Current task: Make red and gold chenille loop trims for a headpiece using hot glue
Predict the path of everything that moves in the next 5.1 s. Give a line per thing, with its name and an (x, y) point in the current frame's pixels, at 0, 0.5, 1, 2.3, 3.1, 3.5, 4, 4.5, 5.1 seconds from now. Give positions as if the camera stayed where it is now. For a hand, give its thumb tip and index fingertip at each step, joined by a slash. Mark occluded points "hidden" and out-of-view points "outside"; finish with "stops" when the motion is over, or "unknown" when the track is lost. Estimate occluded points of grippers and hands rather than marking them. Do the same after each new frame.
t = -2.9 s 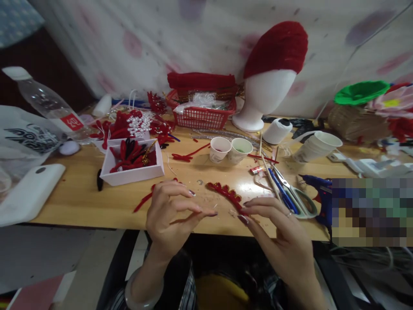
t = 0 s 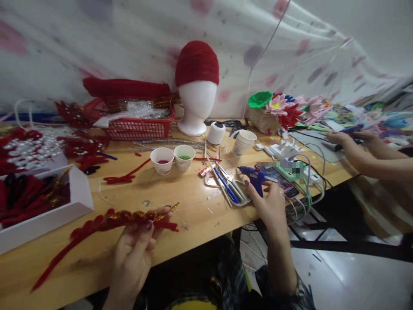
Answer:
red and gold chenille loop trim: (139, 219) (145, 219) (149, 223) (151, 219) (149, 219) (147, 219) (145, 218) (143, 218) (136, 214)
blue hot glue gun: (254, 177) (271, 194) (220, 216) (222, 217) (230, 221) (233, 221) (232, 224) (229, 230) (255, 179)
left hand: (155, 219)/(154, 211) (159, 218)/(170, 210) (159, 223)/(169, 213) (159, 224)/(160, 214) (158, 224)/(159, 214) (153, 223)/(155, 216) (149, 223)/(149, 218) (148, 223)/(147, 216) (140, 222)/(139, 221)
right hand: (249, 183)/(258, 186) (258, 198)/(254, 193) (217, 223)/(217, 231) (215, 228)/(215, 215) (223, 232)/(220, 216) (226, 232)/(225, 224) (222, 233)/(227, 236) (220, 242)/(225, 244) (248, 184)/(252, 188)

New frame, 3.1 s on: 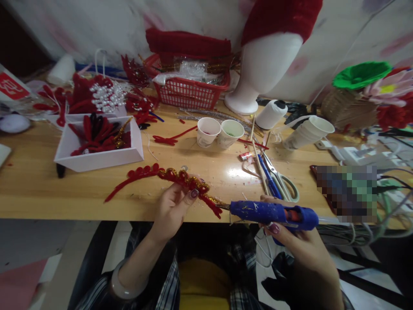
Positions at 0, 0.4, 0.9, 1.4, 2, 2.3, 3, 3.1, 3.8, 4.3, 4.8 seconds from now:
red and gold chenille loop trim: (192, 183) (191, 182) (189, 182) (188, 181) (181, 175) (185, 176) (184, 177) (186, 178) (185, 177) stops
blue hot glue gun: (272, 215) (276, 218) (278, 221) (274, 226) (312, 183) (304, 181) stops
left hand: (200, 191)/(199, 182) (198, 189)/(196, 183) (194, 187)/(191, 183) (193, 186)/(189, 181) (185, 183)/(181, 183) (189, 182)/(183, 183) (188, 184)/(188, 185) (189, 184)/(188, 186) (189, 183)/(188, 182) (187, 181)/(184, 182) (186, 182)/(183, 182)
right hand: (263, 224)/(262, 206) (267, 225)/(265, 216) (268, 225)/(269, 230) (267, 233)/(267, 237) (303, 184)/(303, 190) (259, 216)/(257, 200) (233, 191)/(224, 195) (234, 190)/(226, 194) (233, 203)/(225, 204) (227, 205)/(218, 208) (222, 208)/(215, 210)

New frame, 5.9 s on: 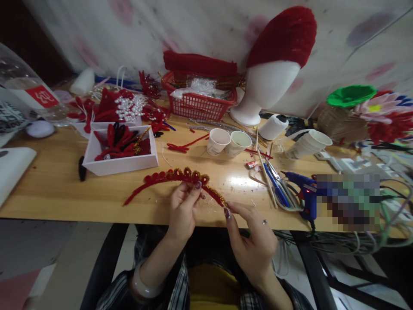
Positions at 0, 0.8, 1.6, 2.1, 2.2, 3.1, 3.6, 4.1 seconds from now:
red and gold chenille loop trim: (199, 180) (199, 179) (207, 182) stops
left hand: (206, 185)/(198, 187) (204, 184)/(197, 187) (210, 188)/(206, 191) stops
right hand: (230, 213)/(226, 207) (230, 213)/(227, 206) (232, 206)/(237, 203) (231, 202)/(228, 198) (231, 202)/(228, 200) (230, 205)/(237, 192) (230, 205)/(236, 197) (230, 206)/(237, 200)

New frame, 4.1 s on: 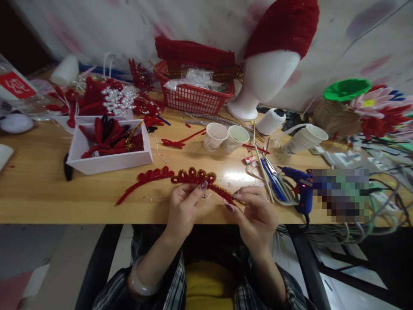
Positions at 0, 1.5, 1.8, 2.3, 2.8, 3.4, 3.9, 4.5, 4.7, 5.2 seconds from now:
red and gold chenille loop trim: (206, 179) (205, 179) (207, 182) (234, 178) (239, 185) (237, 190) (236, 191) (231, 189) stops
left hand: (209, 185)/(203, 187) (207, 185)/(202, 188) (210, 188)/(205, 189) (222, 200)/(228, 200) (228, 189)/(230, 189) (231, 191)/(235, 190) (231, 191)/(233, 193) (209, 183)/(203, 188) (196, 182)/(183, 187) (182, 168)/(170, 166)
right hand: (228, 203)/(236, 197) (230, 201)/(234, 202) (238, 199)/(241, 202) (264, 196)/(274, 202) (264, 201)/(270, 206) (256, 203)/(260, 204) (256, 204)/(259, 207) (255, 202)/(260, 203) stops

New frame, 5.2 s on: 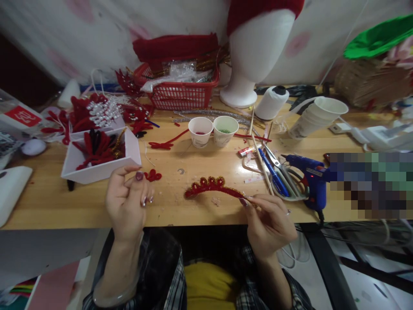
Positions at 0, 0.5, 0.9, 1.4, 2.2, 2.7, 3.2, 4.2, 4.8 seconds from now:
red and gold chenille loop trim: (215, 185) (215, 185) (214, 185) (214, 185) (213, 185) (211, 185) (210, 188) (205, 192) (188, 182)
left hand: (149, 171)/(141, 171) (208, 194)/(207, 193) (245, 247)/(248, 250) (153, 181)/(152, 200) (169, 174)/(163, 150) (203, 195)/(200, 177) (210, 194)/(208, 173) (194, 192)/(202, 180) (177, 184)/(183, 170)
right hand: (244, 198)/(246, 199) (243, 197)/(245, 200) (243, 198)/(246, 199) (243, 198)/(245, 200) (242, 198)/(245, 200) (242, 199)/(244, 202) (240, 200)/(242, 203) (248, 205)/(239, 205) (235, 204)/(240, 184)

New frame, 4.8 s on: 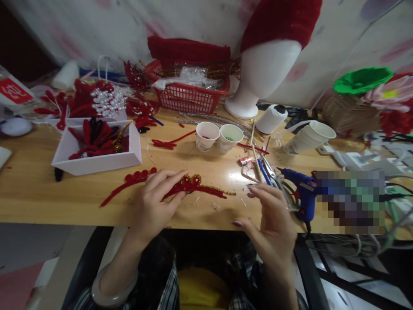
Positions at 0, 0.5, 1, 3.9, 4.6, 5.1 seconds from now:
red and gold chenille loop trim: (192, 184) (199, 192) (197, 192) (201, 193) (197, 186) (196, 187)
blue hot glue gun: (305, 188) (305, 188) (305, 188) hidden (243, 220) (243, 223)
left hand: (180, 186)/(189, 172) (186, 193)/(196, 181) (183, 192)/(193, 181) (202, 198)/(208, 191) (198, 193)/(196, 194) (198, 194)/(196, 196)
right hand: (239, 210)/(247, 192) (223, 207)/(223, 204) (223, 205)/(223, 200) unknown

